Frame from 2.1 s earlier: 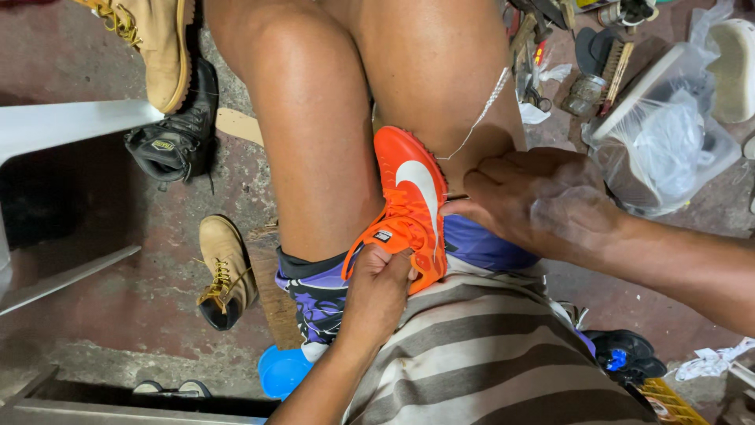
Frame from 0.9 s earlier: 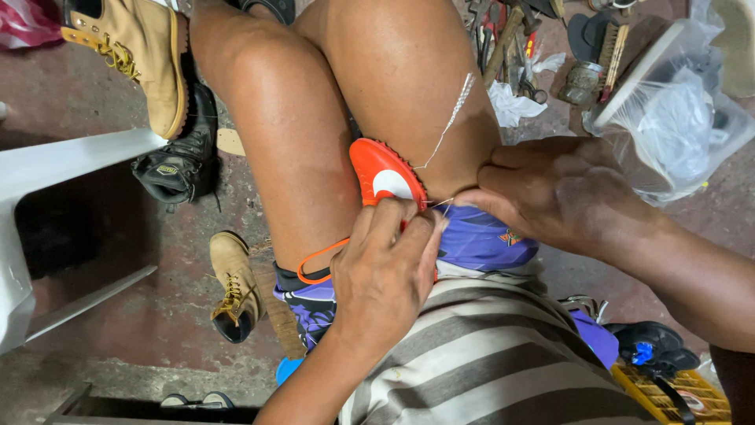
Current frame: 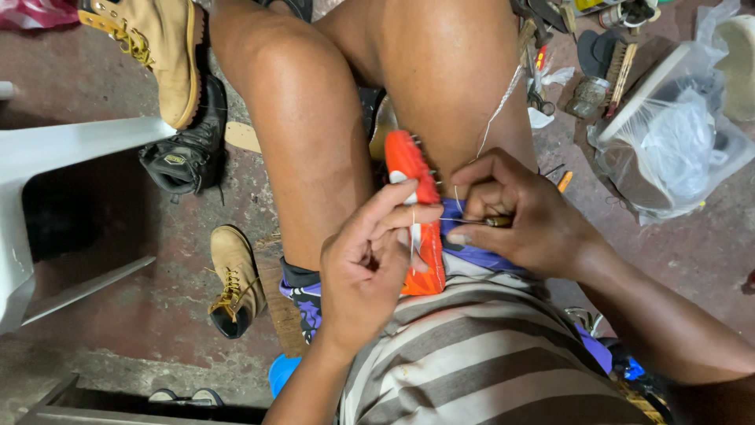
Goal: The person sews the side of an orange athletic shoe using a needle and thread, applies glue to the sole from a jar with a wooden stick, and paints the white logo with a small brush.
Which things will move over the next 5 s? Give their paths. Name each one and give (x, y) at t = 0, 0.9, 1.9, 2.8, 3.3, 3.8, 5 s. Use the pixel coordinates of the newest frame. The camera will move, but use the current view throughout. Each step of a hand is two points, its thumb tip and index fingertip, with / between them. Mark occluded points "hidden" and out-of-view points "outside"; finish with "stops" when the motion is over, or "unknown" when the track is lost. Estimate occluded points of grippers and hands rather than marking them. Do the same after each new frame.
orange spiked athletic shoe: (415, 215) (410, 218) (418, 209) (414, 216) (404, 217) (402, 210) (406, 228)
wooden-handled stitching awl: (497, 221) hidden hidden (476, 223) (459, 214) (452, 203) (569, 186)
white thread: (434, 221) (475, 194) (478, 190) (455, 200) (442, 191) (442, 196) (486, 201)
left hand: (401, 242)/(407, 184) (414, 218)/(393, 164) (472, 247)/(423, 150) (378, 283)/(362, 280) (330, 317)/(319, 351) (288, 313)/(275, 316) (376, 275)/(361, 292)
right hand: (458, 240)/(461, 194) (551, 187)/(560, 176) (538, 192)/(540, 159) (430, 241)/(446, 176) (415, 234)/(424, 169) (418, 232)/(428, 153) (552, 186)/(561, 177)

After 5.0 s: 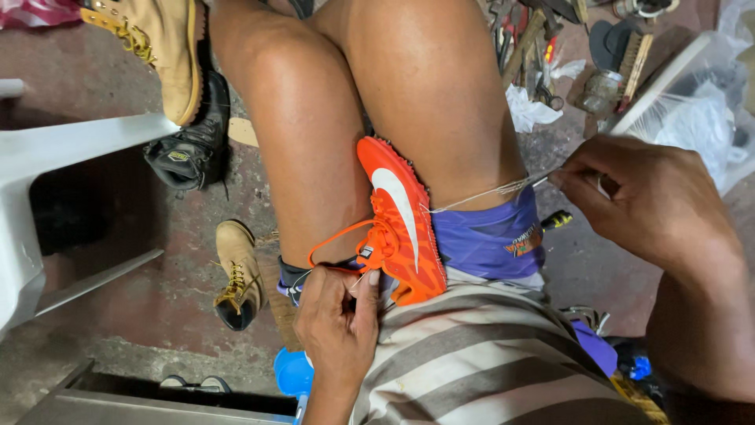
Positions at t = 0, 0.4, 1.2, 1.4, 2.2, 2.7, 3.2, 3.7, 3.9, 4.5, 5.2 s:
orange spiked athletic shoe: (401, 222) (399, 220) (396, 221) (400, 217) (406, 217) (411, 224) (411, 224) (393, 222) (369, 216) (274, 179) (278, 152)
wooden-handled stitching awl: (572, 177) (449, 218) (448, 214) (449, 209) (465, 209) (480, 140) (502, 124) (594, 130) (642, 117) (487, 130) hidden
white thread: (484, 194) (441, 214) (439, 206) (440, 203) (451, 201) (450, 203) (457, 196) (484, 158) (477, 148) (357, 168) (285, 135)
left hand: (370, 271)/(355, 288) (363, 271)/(354, 300) (368, 275)/(361, 280) (375, 272)/(363, 299) (375, 286)/(354, 318) (374, 286)/(352, 322) (370, 288)/(349, 321) (412, 289)/(387, 264) (392, 272)/(379, 257) (240, 231)/(244, 189) (257, 203)/(275, 164)
right hand: (554, 177)/(564, 167) (411, 247)/(432, 187) (417, 232)/(435, 196) (419, 229)/(438, 195) (445, 219)/(460, 193) (460, 161)/(469, 180) (479, 138)/(492, 163) (586, 95)/(568, 108) (645, 76)/(618, 85) (475, 113)/(474, 112) (546, 79)/(558, 78)

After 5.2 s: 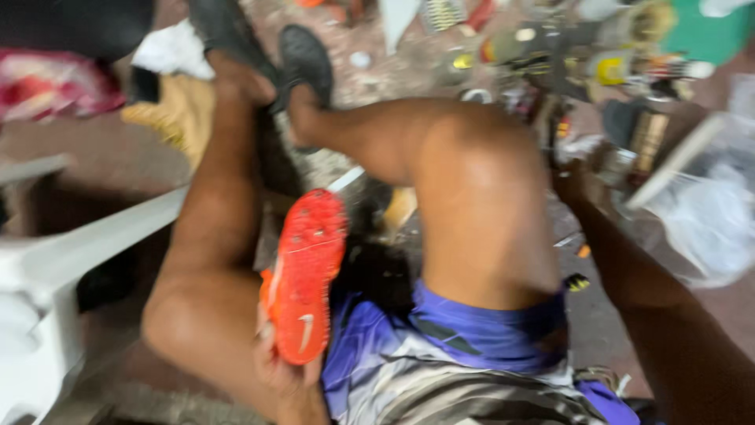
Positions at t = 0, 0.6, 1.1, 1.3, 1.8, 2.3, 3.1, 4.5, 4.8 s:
orange spiked athletic shoe: (304, 277) (314, 283) (284, 299) (276, 311) (299, 316) (327, 268) (331, 303) (487, 255) (490, 250)
white thread: (309, 248) hidden hidden hidden (261, 424) (294, 394) outside hidden hidden
large metal scissors: hidden hidden (653, 192) (734, 178) (380, 244) (377, 237) (366, 253) (576, 311) (570, 298)
left hand: (279, 325)/(296, 271) (318, 337)/(320, 312) (336, 358)/(311, 342) (337, 374)/(308, 363) outside (308, 412)/(281, 413) outside (497, 313)/(453, 353) (492, 306)/(453, 349)
right hand: (555, 170)/(566, 168) (579, 172)/(578, 184) (662, 215)/(628, 231) outside/(646, 219) (371, 320)/(336, 273) (389, 286)/(329, 282) (389, 301)/(329, 316) (630, 374)/(591, 406) (615, 342)/(576, 376)

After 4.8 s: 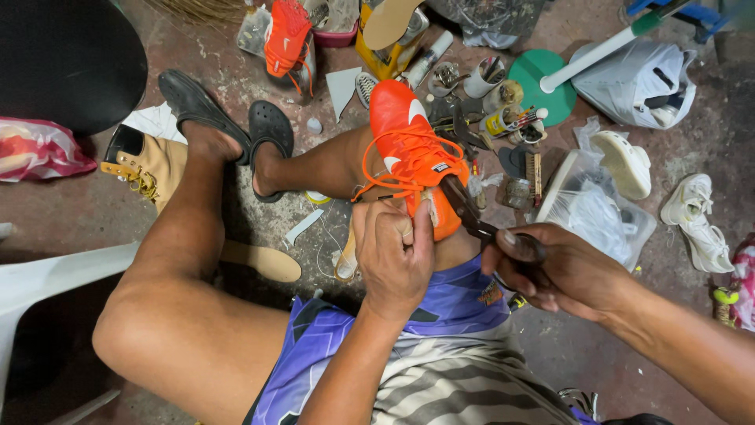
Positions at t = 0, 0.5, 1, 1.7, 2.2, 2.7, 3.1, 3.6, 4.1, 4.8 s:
orange spiked athletic shoe: (415, 157) (409, 155) (385, 200) (389, 215) (420, 218) (421, 210) (415, 213) (410, 209) (407, 216) (290, 326)
white thread: hidden hidden hidden (407, 216) (388, 227) (393, 191) (373, 214) (368, 209) (375, 201) hidden
large metal scissors: (478, 224) (483, 225) (536, 169) (458, 120) (477, 137) (535, 143) (444, 324) (424, 309) (437, 302) (455, 223)
left hand: (426, 204)/(407, 229) (413, 206)/(394, 225) (367, 221)/(363, 191) (269, 237)/(249, 217) (409, 229)/(395, 219) (389, 223)/(385, 221) (377, 224)/(376, 228) (377, 230)/(376, 233) (362, 231)/(357, 227) (272, 350)/(273, 322)
right hand: (508, 230)/(496, 273) (505, 248)/(506, 279) (537, 219)/(481, 196) (443, 160)/(437, 167) (451, 182)/(447, 179) (503, 215)/(492, 202) (489, 364)/(476, 378) (483, 343)/(458, 369) (478, 356)/(473, 361) (439, 231)/(448, 242)

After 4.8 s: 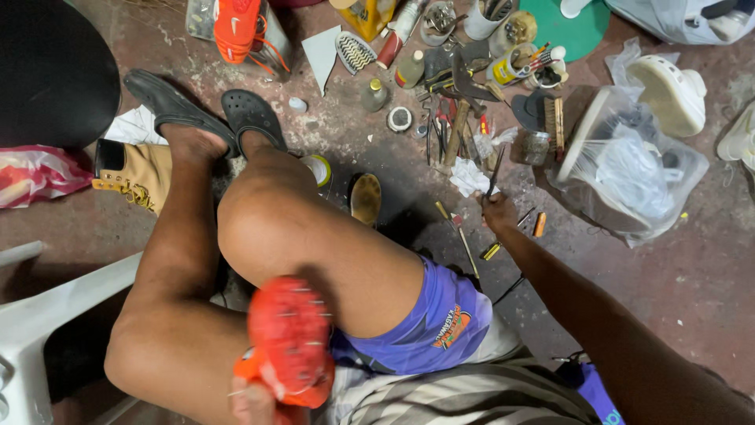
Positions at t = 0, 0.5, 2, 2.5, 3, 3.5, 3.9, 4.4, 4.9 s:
orange spiked athletic shoe: (287, 345) (223, 303) outside outside outside (276, 363) (242, 353) (285, 293) (281, 249)
white thread: hidden hidden outside outside outside (298, 374) (250, 402) (287, 315) (294, 288)
left hand: (267, 374)/(272, 340) (211, 371)/(206, 325) outside outside outside (256, 412)/(301, 388) outside/(270, 387) (288, 318)/(307, 322) (298, 292)/(307, 277)
right hand: (473, 194)/(485, 205) (480, 186)/(472, 176) outside outside outside/(281, 401) (310, 409)/(300, 348) (297, 385)/(281, 322) (316, 339)/(310, 272) (325, 301)/(322, 250)

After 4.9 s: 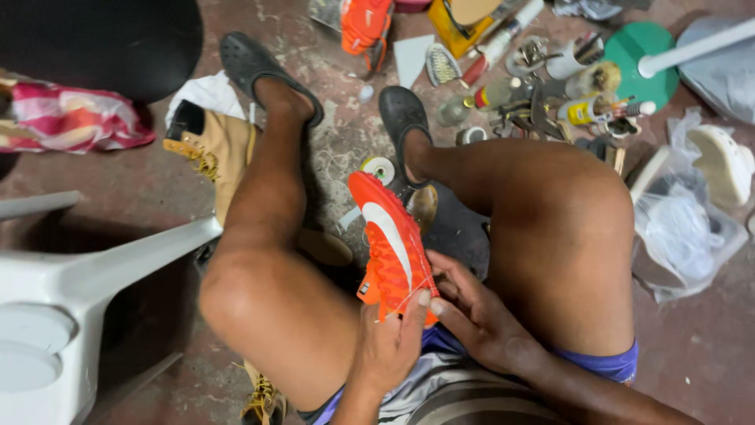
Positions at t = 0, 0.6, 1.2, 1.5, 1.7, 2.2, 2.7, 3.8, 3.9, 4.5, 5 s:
orange spiked athletic shoe: (393, 248) (316, 222) (313, 203) (306, 205) (293, 219) (350, 242) (379, 237) (238, 248) (240, 237) (248, 240) (260, 244)
white thread: (413, 289) (311, 241) (309, 225) (306, 227) (299, 240) (336, 257) (378, 274) (301, 285) (300, 281) (311, 273) (321, 276)
small orange lighter: hidden (586, 268) (586, 268) (586, 268) (586, 268) (586, 268) hidden (318, 247) (321, 231) (322, 218) (322, 217)
left hand: (420, 294)/(425, 280) (328, 247)/(319, 226) (324, 224)/(318, 210) (324, 219)/(323, 223) (320, 248)/(315, 266) (379, 276)/(359, 273) (403, 273)/(400, 265) (314, 264)/(302, 252) (312, 263)/(300, 248) (317, 260)/(304, 246) (323, 259)/(307, 245)
right hand: (431, 307)/(423, 255) (530, 326)/(524, 234) (481, 287)/(464, 298) (483, 284)/(481, 270) (491, 293)/(492, 286) (549, 278)/(557, 273) (560, 258)/(570, 255) (326, 215)/(318, 251) (329, 209)/(326, 245) (320, 229)/(308, 214) (337, 209)/(325, 224)

